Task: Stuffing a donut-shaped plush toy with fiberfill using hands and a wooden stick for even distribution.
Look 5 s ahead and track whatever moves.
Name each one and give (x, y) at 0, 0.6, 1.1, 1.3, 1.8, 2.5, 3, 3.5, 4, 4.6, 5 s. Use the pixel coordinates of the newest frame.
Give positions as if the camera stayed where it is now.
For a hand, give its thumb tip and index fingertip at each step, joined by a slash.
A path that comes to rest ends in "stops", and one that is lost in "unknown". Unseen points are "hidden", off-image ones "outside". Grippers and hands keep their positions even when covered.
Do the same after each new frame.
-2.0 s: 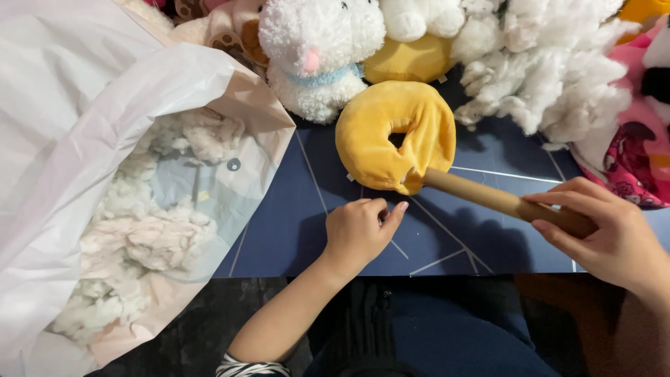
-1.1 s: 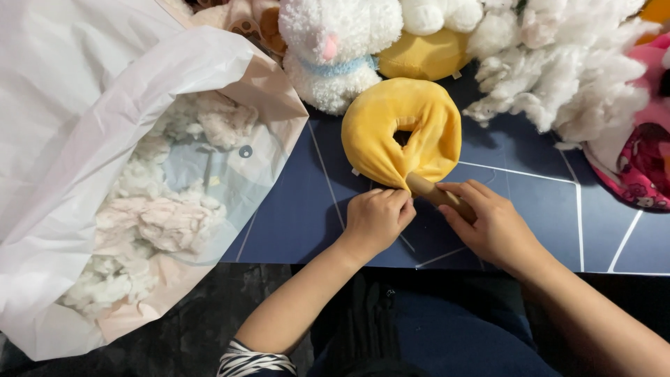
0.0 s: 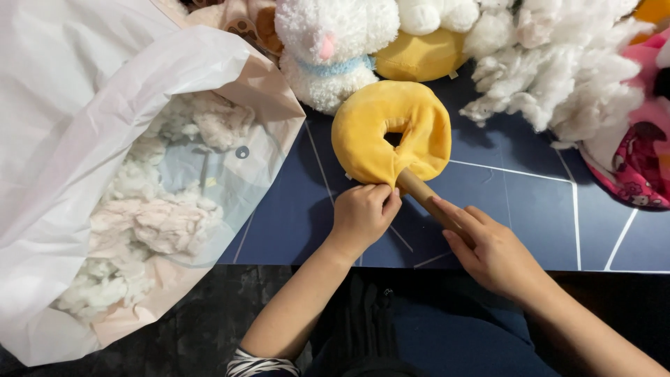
yellow donut-shaped plush toy: (392, 135) (387, 137) (386, 138) (388, 140) (388, 138) (388, 144) (378, 144) (375, 143) (373, 144) (373, 150) (380, 148)
wooden stuffing stick: (430, 203) (422, 194) (427, 195) (455, 204) (439, 193) (437, 199) (431, 206) (433, 207) (422, 209) (401, 208) (418, 220)
left hand: (397, 189)/(383, 211) (412, 202)/(398, 216) (409, 192)/(392, 214) (381, 198)/(378, 209) (383, 178)/(368, 131) (359, 160)/(363, 130) (360, 188)/(334, 204) (376, 202)/(345, 199) (361, 201)/(361, 213) (386, 216)/(379, 231) (378, 213)/(364, 227)
right hand: (446, 234)/(434, 200) (423, 212)/(429, 194) (438, 221)/(439, 196) (473, 234)/(469, 207) (454, 214)/(445, 187) (457, 214)/(441, 190) (446, 223)/(435, 197) (456, 223)/(440, 202) (441, 224)/(425, 201) (396, 222)/(390, 192) (432, 247)/(422, 213)

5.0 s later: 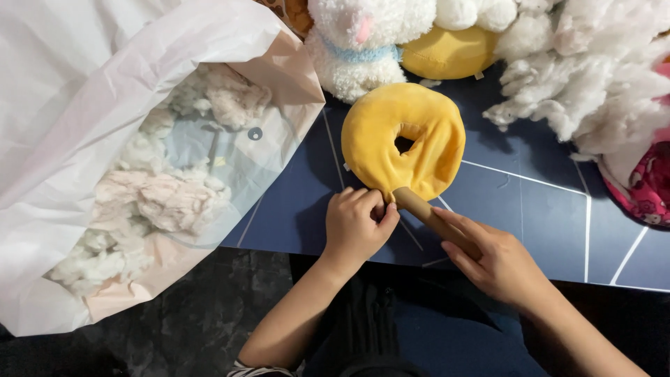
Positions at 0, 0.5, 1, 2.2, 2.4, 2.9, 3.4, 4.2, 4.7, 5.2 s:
yellow donut-shaped plush toy: (403, 141) (412, 140) (403, 139) (403, 141) (400, 140) (393, 129) (397, 133) (397, 142) (415, 138) (413, 134)
wooden stuffing stick: (432, 218) (453, 224) (439, 218) (428, 216) (431, 216) (424, 198) (421, 192) (435, 205) (438, 197) (468, 195)
left hand: (393, 208)/(377, 220) (408, 186)/(412, 169) (413, 188)/(415, 186) (424, 198)/(419, 202) (411, 197)/(409, 198) (398, 187)/(382, 193) (403, 203)/(397, 211) (400, 192)/(377, 214) (422, 200)/(408, 225) (418, 200)/(402, 217)
right hand: (444, 247)/(438, 211) (465, 261)/(464, 225) (446, 246)/(447, 216) (430, 238)/(436, 211) (432, 236)/(437, 210) (441, 226)/(441, 203) (427, 214)/(434, 193) (440, 228)/(444, 205) (436, 213)/(447, 195) (476, 217)/(478, 195)

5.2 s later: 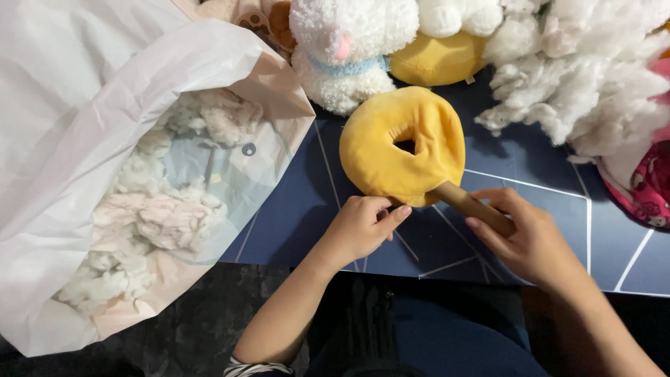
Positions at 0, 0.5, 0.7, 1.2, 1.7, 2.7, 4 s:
yellow donut-shaped plush toy: (402, 146) (408, 144) (406, 145) (413, 151) (407, 119) (408, 148) (399, 185)
wooden stuffing stick: (464, 202) (502, 156) (518, 137) (488, 139) (538, 128) (513, 144) (458, 157)
left hand: (410, 211)/(396, 228) (395, 155)/(402, 120) (394, 162)/(400, 122) (391, 140)/(372, 104) (365, 134)/(340, 93) (370, 141)/(369, 101) (371, 127)/(389, 136)

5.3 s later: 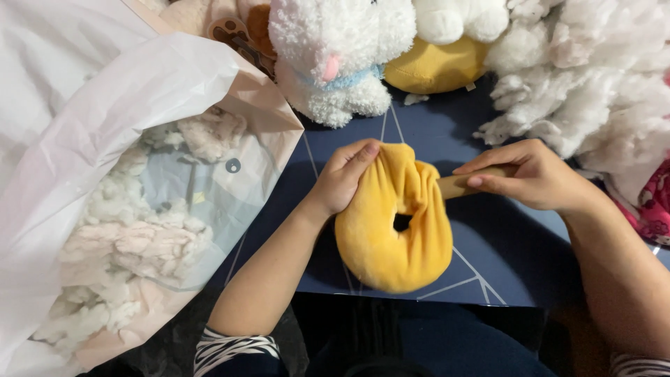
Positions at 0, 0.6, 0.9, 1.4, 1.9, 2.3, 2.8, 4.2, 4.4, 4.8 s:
yellow donut-shaped plush toy: (395, 218) (408, 197) (409, 215) (404, 203) (403, 193) (410, 189) (415, 197) (412, 189) (415, 205) (418, 246)
wooden stuffing stick: (457, 186) (473, 166) (466, 180) (488, 168) (493, 162) (519, 158) (490, 166) (477, 162) (472, 170) (471, 196)
left hand: (376, 145)/(391, 161) (373, 147)/(383, 160) (389, 160)/(397, 176) (367, 141)/(375, 158) (357, 136)/(364, 141) (380, 167)/(384, 140) (385, 167)/(390, 160) (362, 137)/(379, 147) (374, 148)/(391, 161) (404, 178)/(420, 189)
right hand: (475, 187)/(458, 174) (487, 169)/(475, 150) (476, 189)/(459, 173) (499, 174)/(488, 155) (512, 163)/(502, 146) (540, 159)/(533, 138) (501, 170)/(494, 149) (488, 165)/(480, 143) (480, 180)/(466, 156) (481, 215)/(453, 195)

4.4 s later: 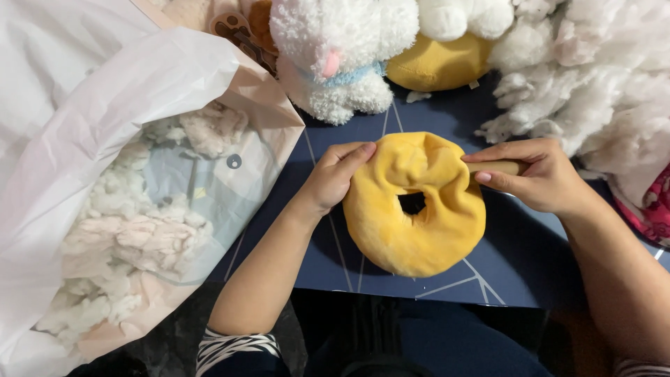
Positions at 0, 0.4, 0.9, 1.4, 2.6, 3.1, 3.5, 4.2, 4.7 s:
yellow donut-shaped plush toy: (414, 203) (416, 244) (413, 224) (422, 203) (412, 188) (410, 201) (411, 189) (406, 249) (383, 222)
wooden stuffing stick: (472, 169) (469, 195) (479, 180) (487, 158) (495, 158) (488, 172) (483, 163) (465, 205) (448, 191)
left hand: (373, 146)/(390, 159) (402, 176)/(419, 188) (379, 154)/(390, 170) (371, 164)/(345, 180) (377, 149)/(384, 147) (377, 148)/(351, 171) (375, 144)/(379, 150) (415, 183)/(386, 201) (389, 157)/(367, 170)
right hand: (479, 180)/(466, 155) (480, 214)/(452, 194) (486, 193)/(464, 170) (495, 167)/(482, 142) (507, 165)/(498, 140) (500, 184)/(487, 162) (496, 172)/(483, 149) (477, 212)/(455, 196) (459, 195)/(443, 179)

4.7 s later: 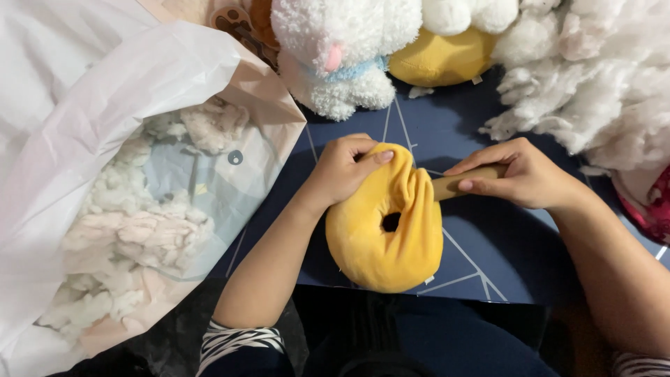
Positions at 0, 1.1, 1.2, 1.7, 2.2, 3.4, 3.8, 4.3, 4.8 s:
yellow donut-shaped plush toy: (385, 219) (395, 169) (395, 169) (367, 131) (382, 137) (397, 110) (408, 105) (409, 99) (409, 99)
wooden stuffing stick: (450, 187) (480, 152) (480, 151) (577, 84) (480, 146) stops
left hand: (391, 153)/(369, 167) (357, 139)/(349, 115) (354, 138)/(346, 117) (318, 121)/(306, 105) (325, 130)/(310, 114) (363, 130)/(342, 82) (379, 153)/(347, 81) (375, 145)/(350, 80) (376, 146)/(354, 82)
right hand: (462, 191)/(446, 175) (488, 157)/(482, 136) (493, 157)/(486, 136) (626, 95)/(624, 93) (467, 147)/(484, 115) (443, 146)/(453, 122) (448, 141)/(467, 103) (454, 132)/(468, 91) (452, 133)/(456, 108)

